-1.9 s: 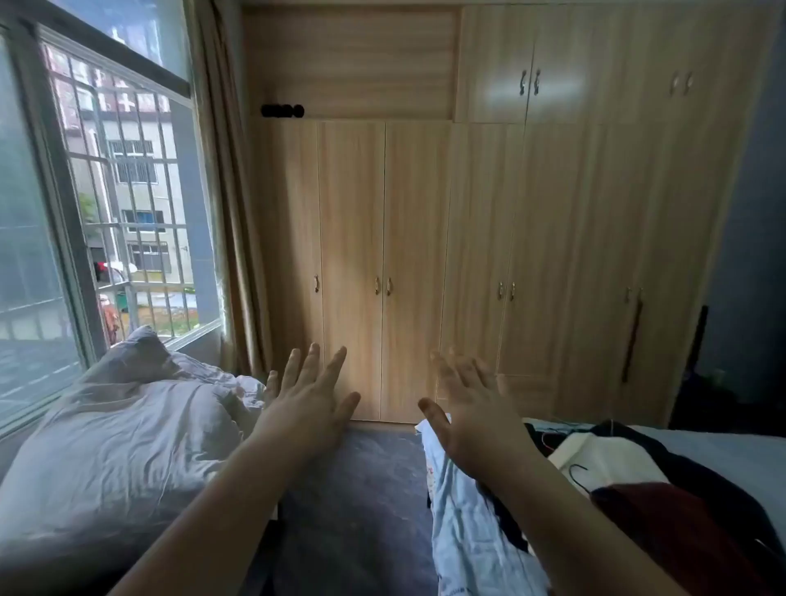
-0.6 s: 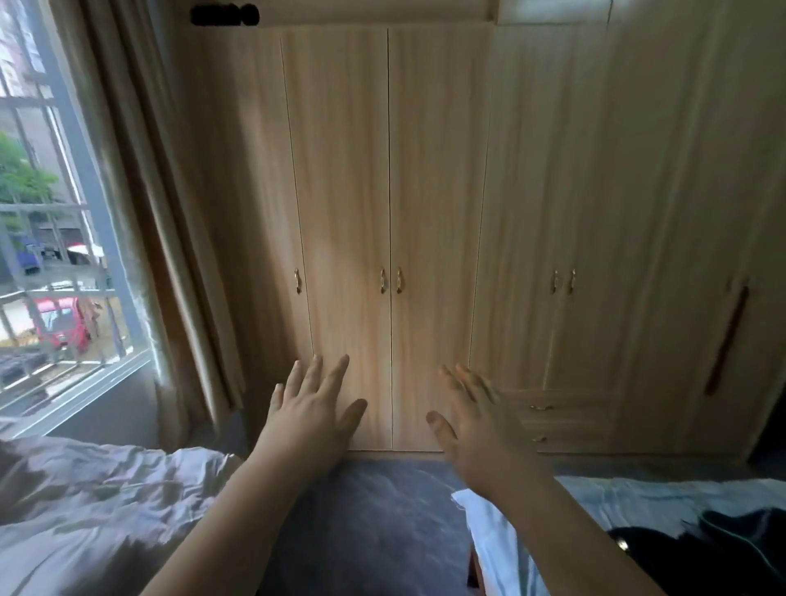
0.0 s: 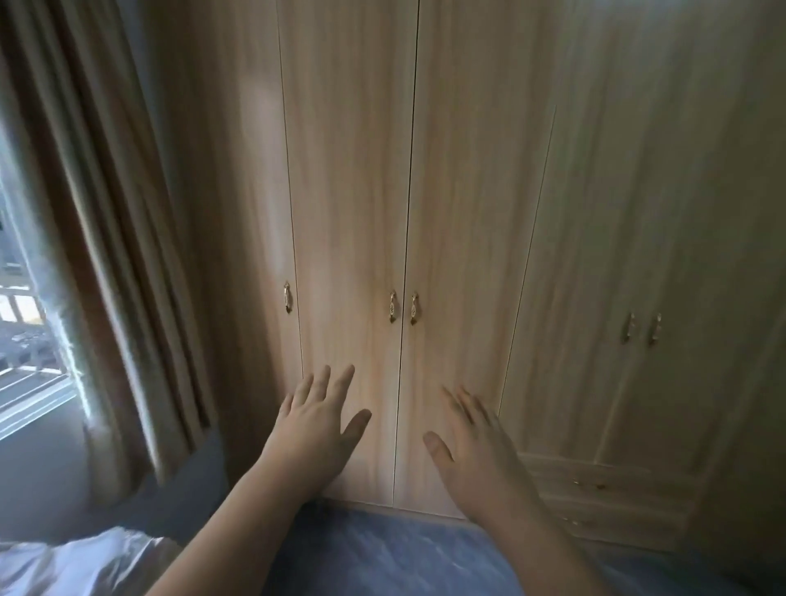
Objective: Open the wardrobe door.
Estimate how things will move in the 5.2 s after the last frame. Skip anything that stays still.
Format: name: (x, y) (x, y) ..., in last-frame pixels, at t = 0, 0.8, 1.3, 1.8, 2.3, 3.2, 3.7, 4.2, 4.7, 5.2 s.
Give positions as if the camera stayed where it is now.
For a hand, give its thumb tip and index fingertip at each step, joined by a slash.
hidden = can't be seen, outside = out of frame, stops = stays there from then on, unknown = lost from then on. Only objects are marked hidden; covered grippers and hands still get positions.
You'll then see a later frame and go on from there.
wooden wardrobe door: (469, 234) (469, 234) (469, 234) (442, 261) (456, 281) (518, 305) (525, 302) (512, 306) stops
wooden wardrobe door: (350, 234) (350, 234) (350, 234) (350, 234) (350, 234) (350, 234) (350, 234) (350, 234) (352, 259) (343, 272)
left hand: (367, 403)/(349, 358) (380, 314)/(374, 296) (395, 310)/(388, 295) (392, 315)/(391, 300) (418, 343)/(421, 324) (502, 384)/(506, 362) (487, 382)/(498, 356) (405, 335)/(408, 316) (392, 317)/(392, 304) (371, 333)/(368, 321)
right hand: (431, 423)/(446, 376) (406, 323)/(418, 308) (407, 310)/(415, 296) (404, 322)/(413, 309) (437, 362)/(446, 340) (527, 408)/(536, 375) (490, 400)/(495, 367) (427, 353)/(432, 331) (412, 337)/(420, 316) (386, 345)/(393, 324)

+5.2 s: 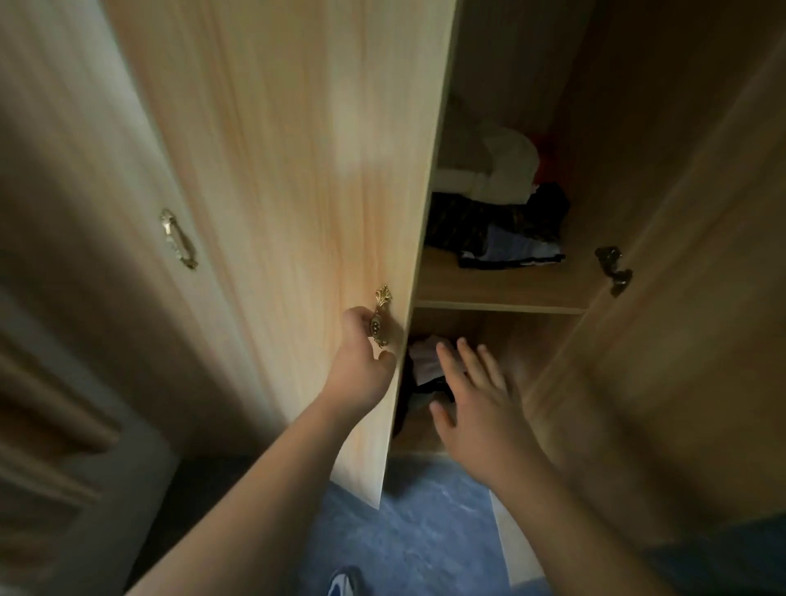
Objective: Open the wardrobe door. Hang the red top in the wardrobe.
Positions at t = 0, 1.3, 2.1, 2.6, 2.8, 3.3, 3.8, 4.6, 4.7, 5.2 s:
wooden wardrobe door: (307, 221) outside (2, 385) hidden hidden hidden hidden hidden hidden hidden
left hand: (386, 352)/(376, 322) (126, 532)/(95, 445) outside/(422, 578) unknown
right hand: (430, 395)/(441, 337) (164, 553)/(165, 455) outside unknown

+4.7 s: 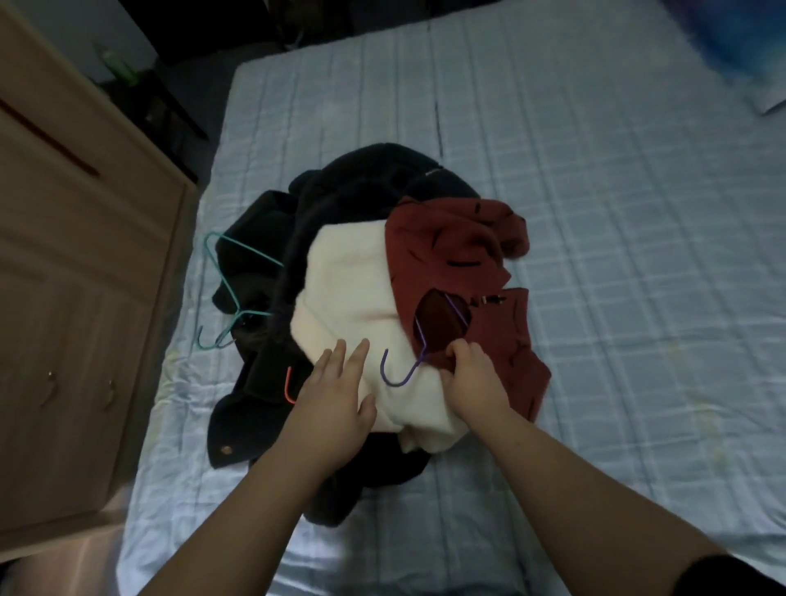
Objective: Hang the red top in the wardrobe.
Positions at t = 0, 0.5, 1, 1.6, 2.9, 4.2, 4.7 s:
red top on purple hanger: (464, 283) (460, 290) (532, 285) outside outside (169, 71) outside
left hand: (370, 390)/(361, 333) (350, 400)/(343, 337) (341, 237)/(338, 110) unknown
right hand: (444, 374)/(448, 360) (451, 371)/(457, 369) (610, 189)/(609, 201) unknown

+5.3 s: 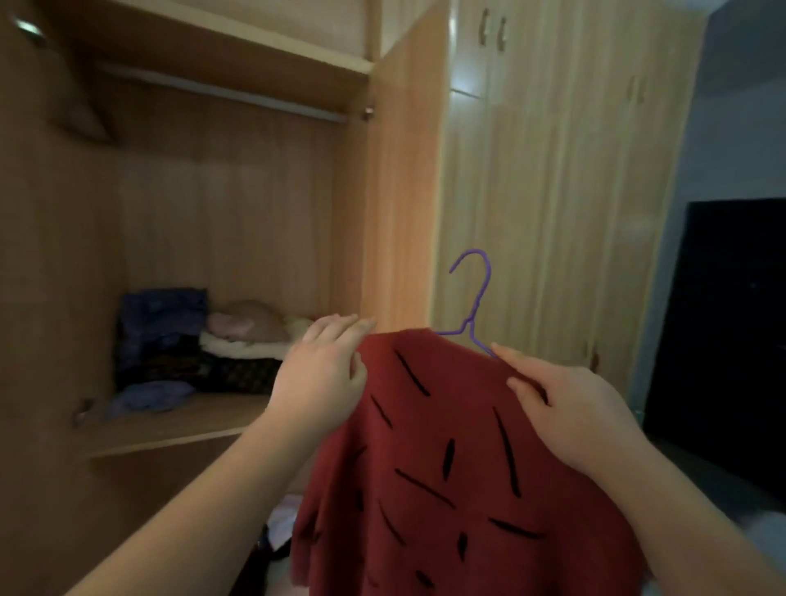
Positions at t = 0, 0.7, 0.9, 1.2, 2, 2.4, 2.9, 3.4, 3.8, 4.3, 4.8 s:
red top on purple hanger: (454, 473) (280, 363) (285, 319) (281, 269) (309, 211) (325, 191) (325, 192) (317, 207) (302, 224) (302, 224) hidden
left hand: (350, 356)/(368, 317) (229, 293)/(223, 253) (234, 255)/(225, 220) (246, 213)/(240, 181) (280, 159)/(277, 134) (293, 147)/(291, 123) (301, 157)/(300, 134) (290, 177)/(289, 153) (298, 252)/(299, 228) (328, 364)/(336, 342) (446, 506)/(468, 468)
right hand: (507, 380)/(484, 341) (315, 286)/(307, 267) (308, 255)/(301, 240) (304, 215)/(298, 201) (325, 161)/(321, 161) (338, 148)/(333, 148) (333, 152)/(332, 152) (326, 166)/(325, 147) (314, 241)/(322, 223) (351, 384)/(373, 369) (467, 546)/(506, 526)

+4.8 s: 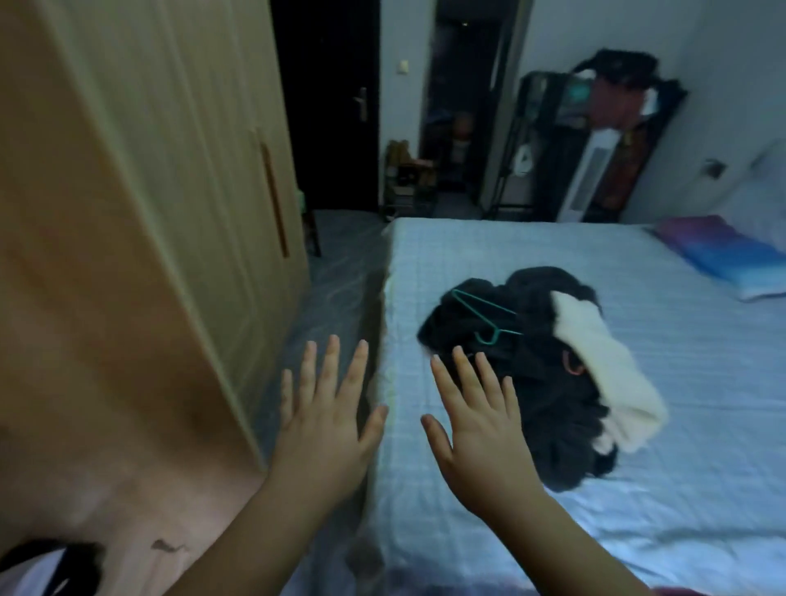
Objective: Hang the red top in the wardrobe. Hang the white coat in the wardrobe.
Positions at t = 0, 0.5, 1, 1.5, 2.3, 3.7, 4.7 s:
white coat on orange hanger: (610, 369) (610, 369) (610, 369) (610, 369) (602, 330) outside (766, 243)
left hand: (382, 404)/(359, 340) (565, 381)/(542, 332) (567, 346)/(554, 311) (572, 356)/(556, 323) (594, 373)/(573, 339) outside outside
right hand: (428, 413)/(437, 357) (598, 414)/(606, 371) (618, 379)/(626, 351) (631, 388)/(620, 352) (621, 369)/(610, 353) outside outside

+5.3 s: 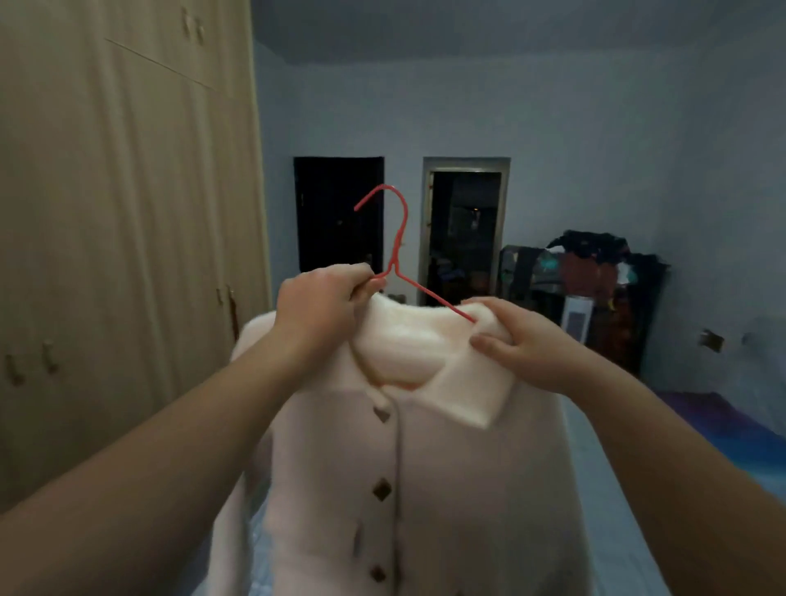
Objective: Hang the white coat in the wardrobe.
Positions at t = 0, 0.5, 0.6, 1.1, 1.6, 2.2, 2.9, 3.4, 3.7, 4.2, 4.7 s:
white coat on orange hanger: (405, 461) (160, 504) (59, 525) outside outside outside outside outside outside outside outside
left hand: (380, 276)/(360, 296) (87, 276)/(63, 297) outside outside outside unknown
right hand: (469, 335)/(456, 309) (187, 328)/(199, 314) (91, 326)/(109, 313) outside outside outside outside outside outside outside outside

